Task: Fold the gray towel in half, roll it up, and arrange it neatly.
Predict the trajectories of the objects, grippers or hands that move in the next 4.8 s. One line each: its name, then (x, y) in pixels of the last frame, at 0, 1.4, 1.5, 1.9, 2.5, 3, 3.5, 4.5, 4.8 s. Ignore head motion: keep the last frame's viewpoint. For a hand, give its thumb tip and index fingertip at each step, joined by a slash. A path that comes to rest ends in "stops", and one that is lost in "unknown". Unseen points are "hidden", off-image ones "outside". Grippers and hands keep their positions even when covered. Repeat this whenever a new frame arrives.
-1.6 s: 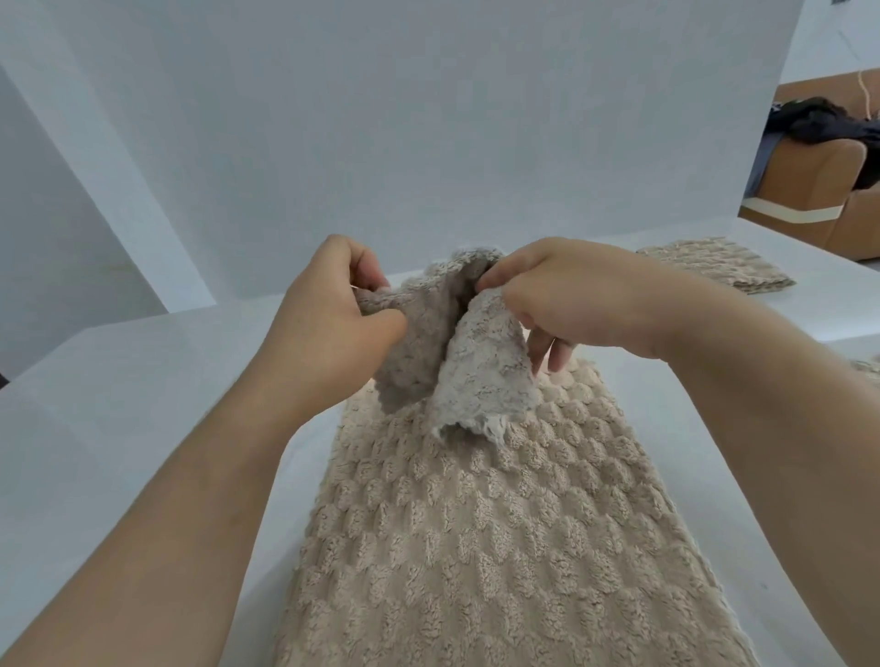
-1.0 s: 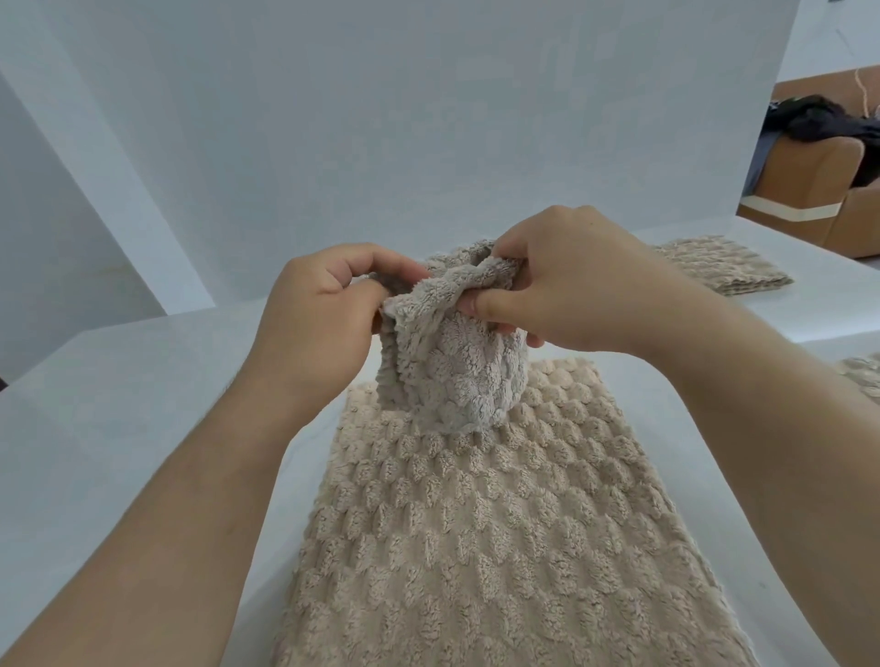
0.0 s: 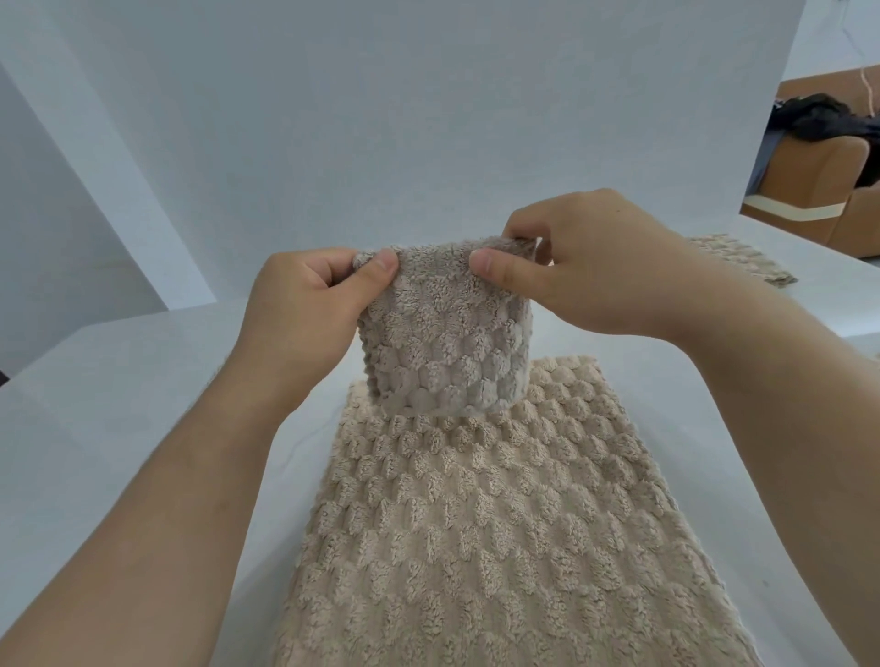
gray textured towel: (445, 330) (451, 338) (444, 345) (421, 340) (429, 335) (445, 343) (446, 327) (446, 304) (447, 302)
left hand: (397, 242)/(387, 296) (378, 292)/(379, 271) (378, 297)/(390, 299) (334, 261)/(341, 264) (342, 269)/(352, 277) (392, 299)/(410, 315) (383, 289)/(385, 313) (401, 300)/(406, 288) (404, 298)/(408, 288)
right hand: (471, 249)/(527, 276) (457, 276)/(503, 247) (443, 284)/(476, 244) (433, 282)/(467, 293) (466, 253)/(488, 258) (485, 261)/(497, 300) (489, 258)/(491, 294) (483, 290)/(486, 278) (481, 289)/(477, 285)

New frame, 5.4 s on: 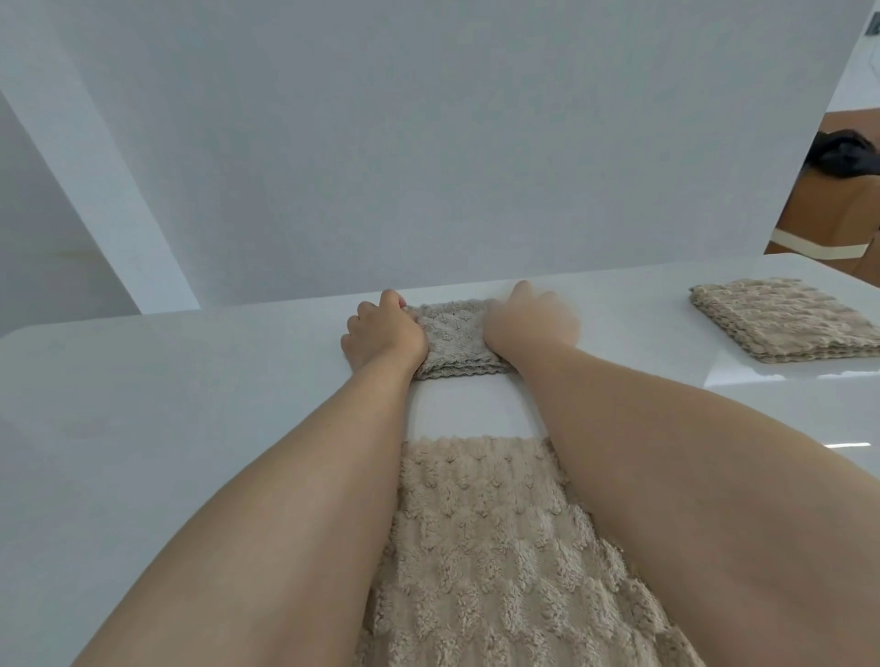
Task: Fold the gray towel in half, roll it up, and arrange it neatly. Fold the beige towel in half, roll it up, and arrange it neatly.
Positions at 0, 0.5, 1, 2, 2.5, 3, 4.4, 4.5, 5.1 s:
left hand: (402, 309)/(399, 309) (435, 294)/(440, 279) (444, 323)/(437, 301) (439, 409)/(416, 357) (380, 538)/(346, 458) (362, 547)/(339, 477) outside/(457, 555) outside/(452, 594) outside/(510, 659)
right hand: (501, 299)/(524, 299) (485, 290)/(476, 278) (469, 319)/(475, 297) (561, 373)/(551, 330) (640, 483)/(651, 490) (650, 492)/(661, 494) outside/(563, 561) outside/(567, 534) outside/(546, 635)

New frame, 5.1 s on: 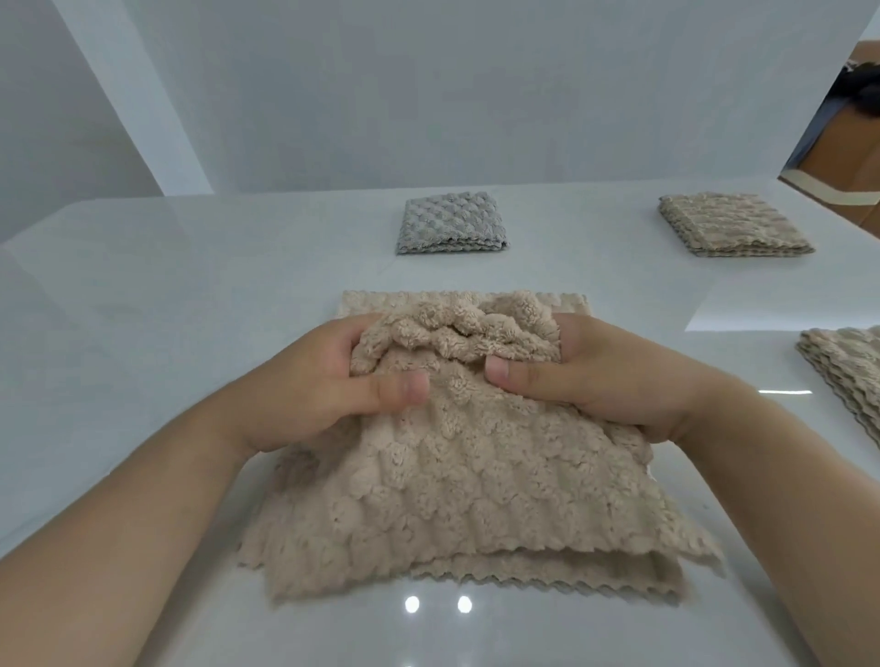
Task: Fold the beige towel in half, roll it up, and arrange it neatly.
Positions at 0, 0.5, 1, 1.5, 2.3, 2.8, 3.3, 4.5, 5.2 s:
beige textured towel: (467, 433) (457, 371) (460, 330) (457, 307) (452, 335) (452, 322) (455, 320) (466, 333) (465, 335)
left hand: (434, 389)/(451, 354) (405, 374)/(443, 307) (384, 323)/(365, 268) (384, 321)/(361, 263) (339, 319)/(358, 270) (331, 305)/(321, 295) (320, 303)/(312, 290) (362, 344)/(374, 330) (330, 361)/(361, 347)
right hand: (477, 377)/(479, 370) (521, 367)/(507, 312) (524, 307)/(562, 276) (561, 322)/(567, 255) (562, 324)/(545, 267) (577, 304)/(566, 280) (573, 303)/(566, 274) (603, 309)/(570, 290) (616, 317)/(578, 316)

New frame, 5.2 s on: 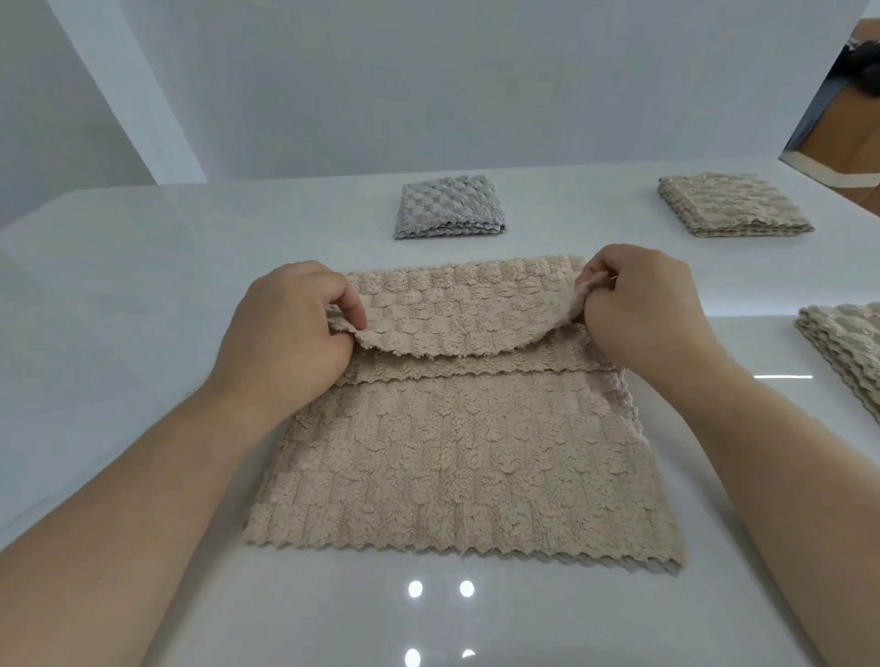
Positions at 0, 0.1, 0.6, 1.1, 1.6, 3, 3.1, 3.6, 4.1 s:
left hand: (330, 344)/(362, 328) (332, 344)/(364, 330) (346, 282)/(345, 291) (349, 326)/(344, 322) (359, 334)/(338, 336) (328, 258)/(331, 260) (385, 249)/(399, 231) (444, 308)/(421, 271) (373, 292)/(362, 314)
right hand: (617, 295)/(578, 295) (610, 276)/(581, 298) (593, 297)/(570, 287) (597, 302)/(571, 299) (594, 311)/(573, 310) (570, 289)/(548, 249) (509, 288)/(485, 247) (471, 299)/(482, 266) (546, 290)/(549, 318)

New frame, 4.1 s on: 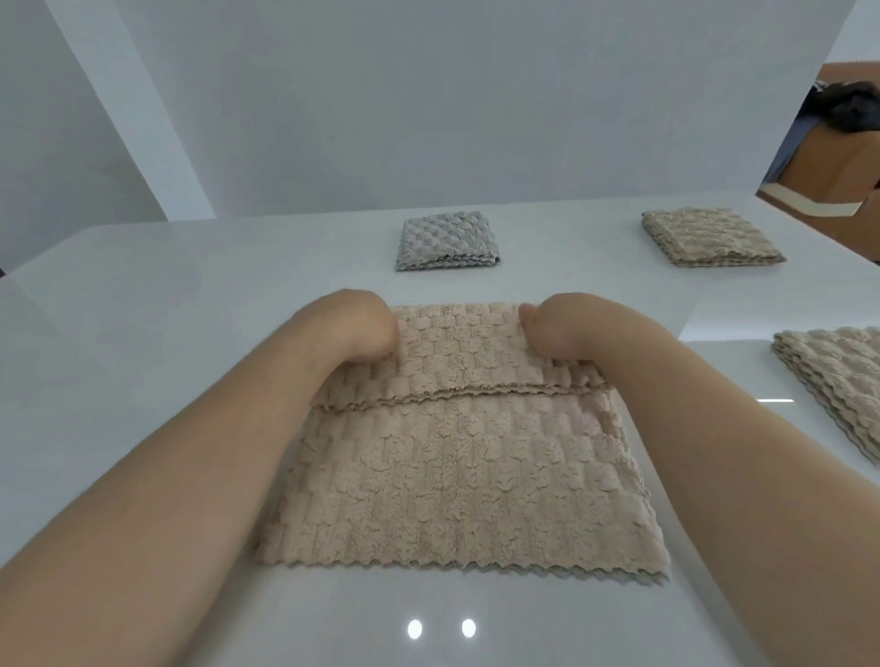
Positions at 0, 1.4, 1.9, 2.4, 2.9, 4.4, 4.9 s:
beige textured towel: (461, 352) (463, 331) (449, 267) (420, 259) (416, 259) (404, 253) (408, 230)
left hand: (377, 322)/(366, 343) (373, 273)/(364, 274) (349, 190)/(314, 172) (360, 197)/(357, 193) (400, 187)/(430, 188) (342, 172)/(333, 160) (375, 173)/(367, 160)
right hand: (538, 318)/(543, 345) (526, 290)/(560, 297) (530, 225)/(534, 195) (493, 275)/(462, 239) (449, 215)/(463, 237) (436, 190)/(531, 218) (441, 167)/(485, 205)

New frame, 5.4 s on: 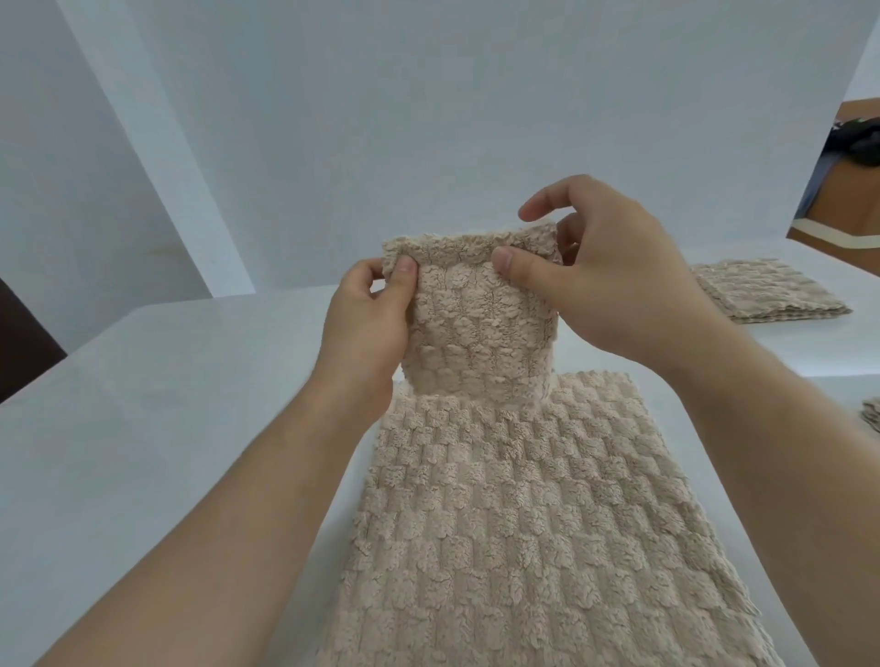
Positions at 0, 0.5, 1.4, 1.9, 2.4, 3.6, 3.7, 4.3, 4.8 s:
beige textured towel: (478, 319) (414, 344) (401, 330) (406, 315) (459, 335) (489, 383) (487, 384) (412, 366) (252, 351)
left hand: (410, 257)/(416, 271) (368, 272)/(367, 296) (337, 279)/(351, 301) (348, 239)/(347, 260) (400, 258)/(389, 271) (420, 313)/(424, 333) (417, 315)/(422, 339) (383, 333)/(364, 320) (225, 353)/(236, 324)
right hand: (500, 247)/(527, 214) (471, 298)/(489, 299) (497, 358)/(478, 318) (476, 386)/(444, 363) (504, 275)/(487, 328) (535, 294)/(534, 317) (530, 298)/(529, 335) (447, 341)/(438, 327) (271, 361)/(279, 327)

